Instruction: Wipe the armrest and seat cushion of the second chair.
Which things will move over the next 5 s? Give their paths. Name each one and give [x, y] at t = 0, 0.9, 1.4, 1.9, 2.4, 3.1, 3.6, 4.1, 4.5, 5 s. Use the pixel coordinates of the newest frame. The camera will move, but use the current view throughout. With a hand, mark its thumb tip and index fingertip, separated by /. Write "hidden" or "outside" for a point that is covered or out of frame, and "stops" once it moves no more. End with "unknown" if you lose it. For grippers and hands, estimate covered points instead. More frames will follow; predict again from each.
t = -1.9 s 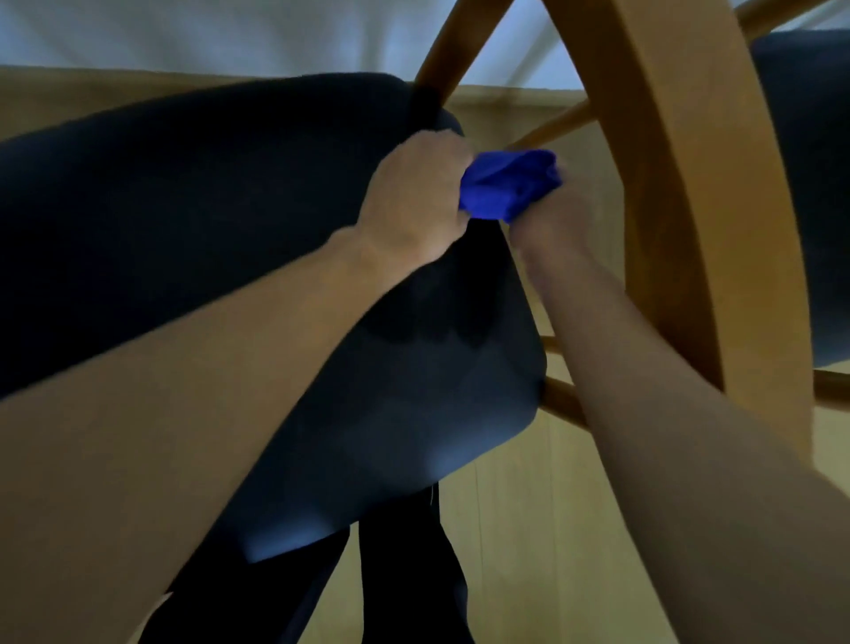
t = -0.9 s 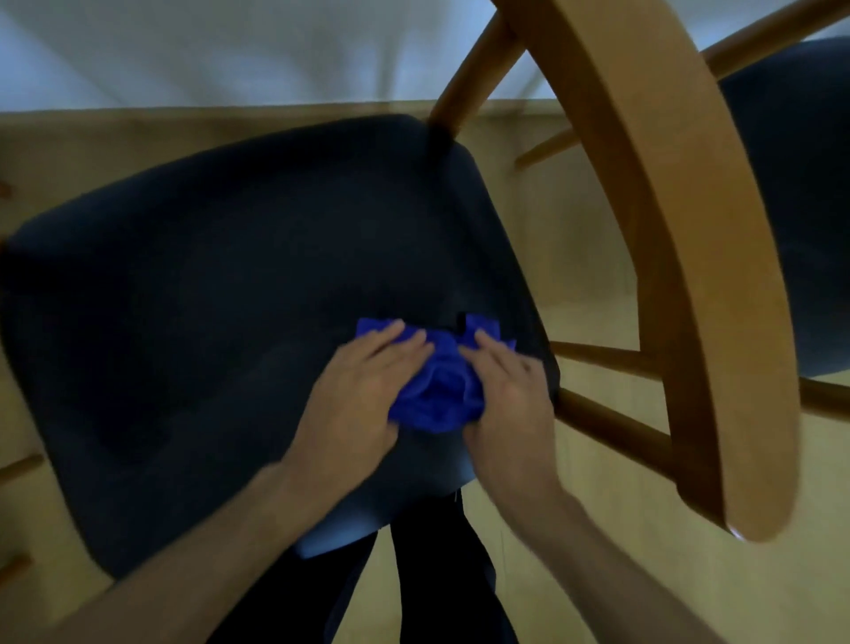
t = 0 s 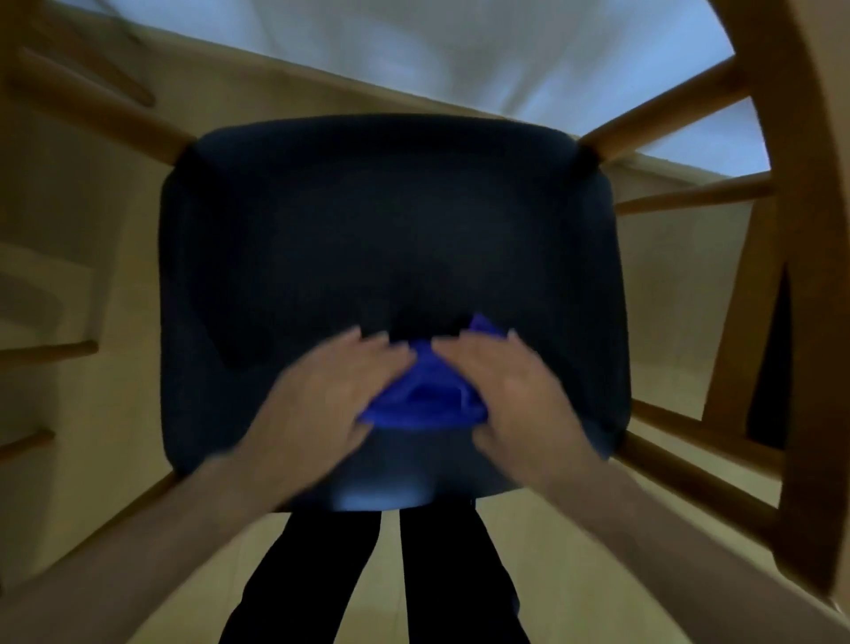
blue cleaning cloth: [425, 389] [395, 382] [342, 465] [181, 373] [133, 340] [167, 393] [200, 500] [358, 502] [252, 500] [345, 512]
left hand: [358, 424]/[398, 364] [350, 433]/[328, 348] [313, 517]/[297, 448] [187, 439]/[131, 391] [119, 416]/[80, 367] [180, 444]/[110, 412] [249, 552]/[193, 527] [378, 570]/[340, 520] [291, 557]/[257, 525] [371, 576]/[357, 555]
right hand: [479, 429]/[443, 355] [448, 387]/[395, 346] [389, 456]/[344, 428] [183, 345]/[162, 340] [160, 325]/[111, 317] [147, 372]/[137, 363] [187, 473]/[155, 484] [368, 480]/[322, 490] [254, 483]/[237, 490] [355, 497]/[332, 505]

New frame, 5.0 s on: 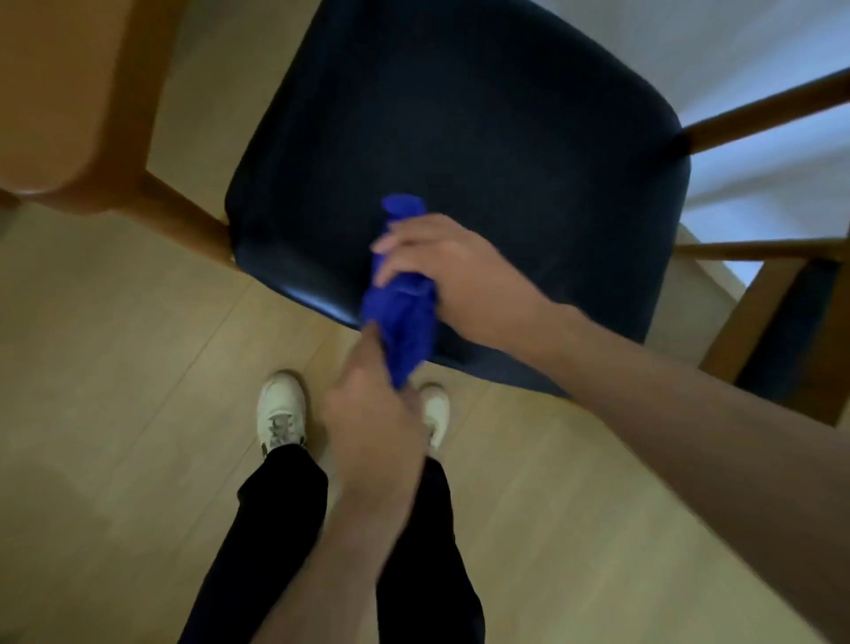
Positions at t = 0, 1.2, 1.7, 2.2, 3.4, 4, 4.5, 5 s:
blue cleaning cloth: [401, 304] [524, 453] [611, 343] [634, 374] [633, 320] [416, 217] [339, 289] [339, 272]
left hand: [394, 379]/[389, 355] [509, 440]/[530, 432] [593, 320]/[634, 310] [646, 333]/[670, 331] [626, 274]/[650, 266] [340, 242]/[375, 172] [298, 353]/[280, 261] [307, 325]/[276, 233]
right hand: [421, 290]/[397, 288] [545, 482]/[535, 431] [590, 397]/[633, 355] [599, 414]/[640, 380] [612, 369]/[646, 325] [454, 261]/[450, 198] [389, 298]/[353, 248] [389, 275]/[346, 233]

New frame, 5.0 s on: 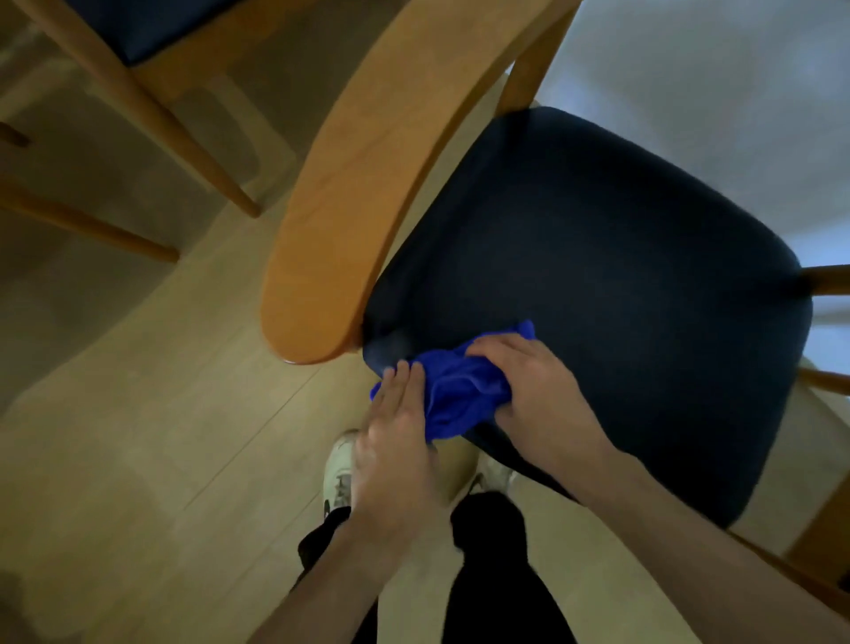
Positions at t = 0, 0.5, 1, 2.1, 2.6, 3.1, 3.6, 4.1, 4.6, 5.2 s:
blue cleaning cloth: [458, 386] [460, 327] [517, 134] [616, 177] [638, 269] [658, 169] [812, 197] [784, 376] [788, 384] [829, 308]
left hand: [422, 429]/[411, 347] [427, 388]/[421, 311] [473, 153]/[489, 108] [556, 206]/[577, 150] [580, 270]/[623, 224] [608, 166]/[641, 134] [754, 190]/[783, 172] [755, 341]/[747, 341] [763, 364]/[760, 354] [792, 287]/[813, 272]
right hand: [503, 395]/[469, 351] [497, 331]/[469, 297] [544, 145]/[531, 108] [650, 195]/[636, 152] [674, 302]/[651, 253] [682, 205]/[687, 166] [842, 234]/[842, 197] [781, 401]/[798, 365] [787, 401]/[806, 373] outside/[844, 311]

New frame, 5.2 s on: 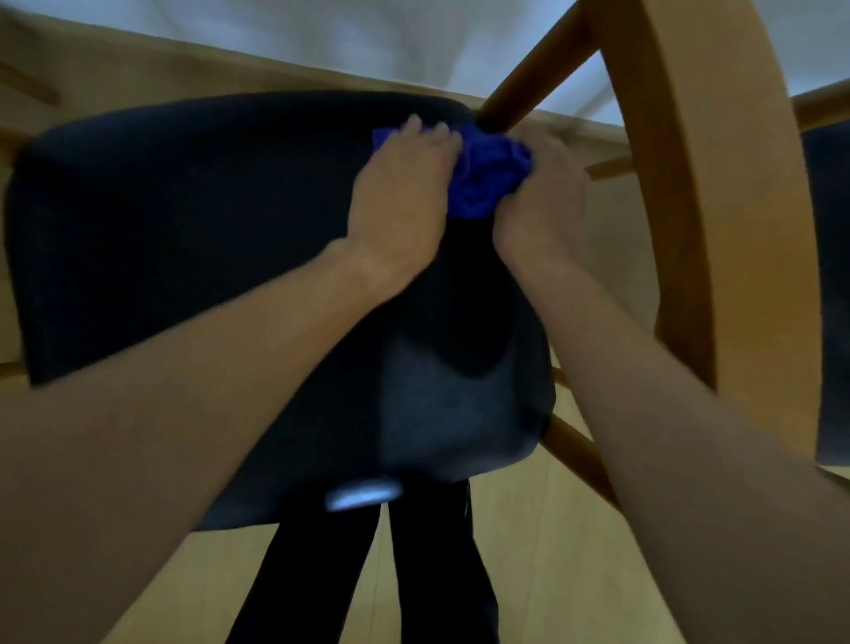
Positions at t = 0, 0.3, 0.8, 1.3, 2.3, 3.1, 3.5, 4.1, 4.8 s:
blue cleaning cloth: [482, 171] [473, 462] [372, 77] [422, 472] [315, 200] [251, 227] [234, 323] [109, 114] [44, 244]
left hand: [429, 177]/[447, 138] [421, 484]/[457, 439] [312, 104]/[323, 98] [371, 513]/[413, 455] [236, 246]/[258, 174] [170, 297]/[183, 211] [182, 378]/[184, 297] [23, 122]/[53, 100] outside
right hand: [516, 156]/[495, 168] [482, 485]/[485, 439] [421, 67]/[399, 68] [431, 484]/[417, 441] [366, 212]/[337, 173] [328, 247]/[288, 181] [294, 341]/[261, 298] [164, 113]/[136, 81] [73, 226]/[40, 210]

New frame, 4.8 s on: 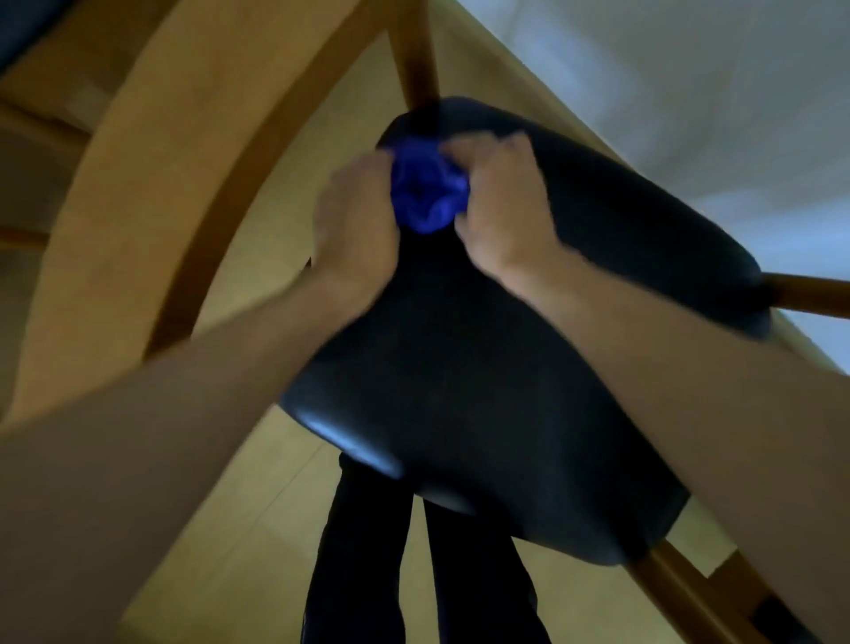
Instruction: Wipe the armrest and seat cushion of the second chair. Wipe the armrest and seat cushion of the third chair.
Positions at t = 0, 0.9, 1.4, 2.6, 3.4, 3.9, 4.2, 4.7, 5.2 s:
blue cleaning cloth: [426, 185] [465, 416] [309, 425] [389, 572] [108, 324] [359, 37] outside outside [415, 3]
left hand: [378, 189]/[398, 174] [441, 483]/[438, 453] [301, 496]/[288, 456] outside/[313, 619] [161, 414]/[6, 328] [372, 141]/outside [445, 104]/outside [446, 2]/outside outside
right hand: [450, 183]/[434, 156] [486, 411]/[466, 395] [312, 406]/[301, 405] [453, 618]/[512, 545] [196, 341]/[7, 291] [439, 138]/outside [498, 102]/outside [486, 105]/outside [466, 110]/outside

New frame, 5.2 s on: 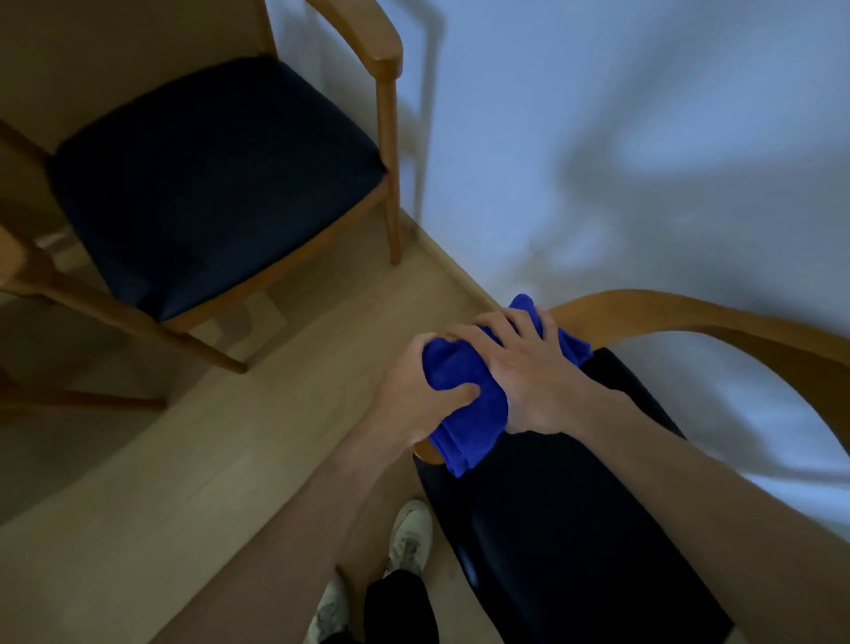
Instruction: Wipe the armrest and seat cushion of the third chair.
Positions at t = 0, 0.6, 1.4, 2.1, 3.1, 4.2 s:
blue cleaning cloth: [474, 392] [222, 237] outside outside outside outside
left hand: [479, 383]/[451, 340] [198, 247]/[165, 136] outside outside outside outside
right hand: [491, 429]/[453, 328] [245, 250]/[244, 236] outside outside outside outside

